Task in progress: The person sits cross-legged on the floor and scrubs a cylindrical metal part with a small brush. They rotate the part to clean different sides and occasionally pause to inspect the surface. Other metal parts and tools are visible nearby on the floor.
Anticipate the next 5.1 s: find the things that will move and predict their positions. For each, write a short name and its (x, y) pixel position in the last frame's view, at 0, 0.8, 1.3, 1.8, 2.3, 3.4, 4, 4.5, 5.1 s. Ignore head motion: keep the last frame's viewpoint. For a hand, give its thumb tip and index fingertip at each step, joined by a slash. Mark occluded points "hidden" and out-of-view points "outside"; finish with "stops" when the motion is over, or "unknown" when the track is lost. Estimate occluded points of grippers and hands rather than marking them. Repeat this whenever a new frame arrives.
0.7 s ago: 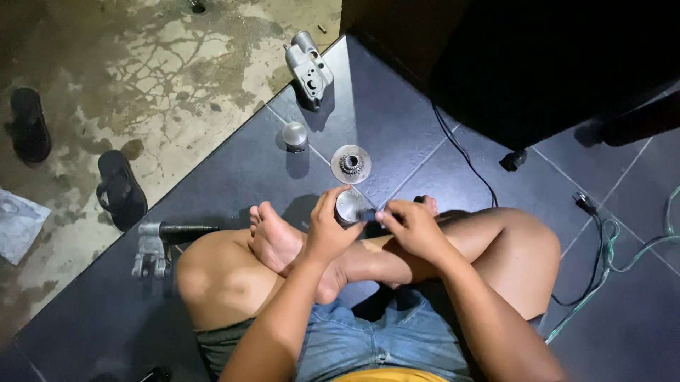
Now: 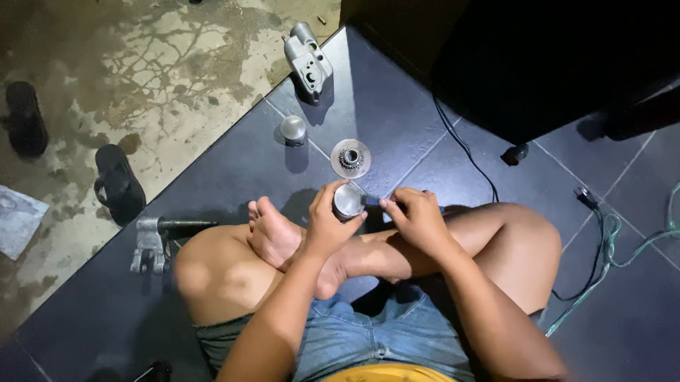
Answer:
left hand: (363, 213)/(346, 181) (364, 214)/(347, 181) (363, 213)/(346, 181) (364, 213)/(347, 181) (364, 214)/(347, 181) (365, 220)/(353, 186) (367, 224)/(357, 193) (369, 226)/(360, 195) (371, 228)/(360, 195)

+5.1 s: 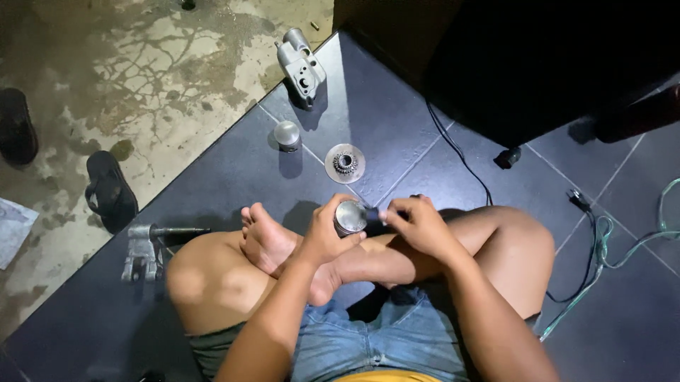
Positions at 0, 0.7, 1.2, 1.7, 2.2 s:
cylindrical metal piston: (350, 218) (352, 221) (363, 226) stops
small dark brush: (376, 214) (372, 228) (377, 217) (372, 211) (372, 214)

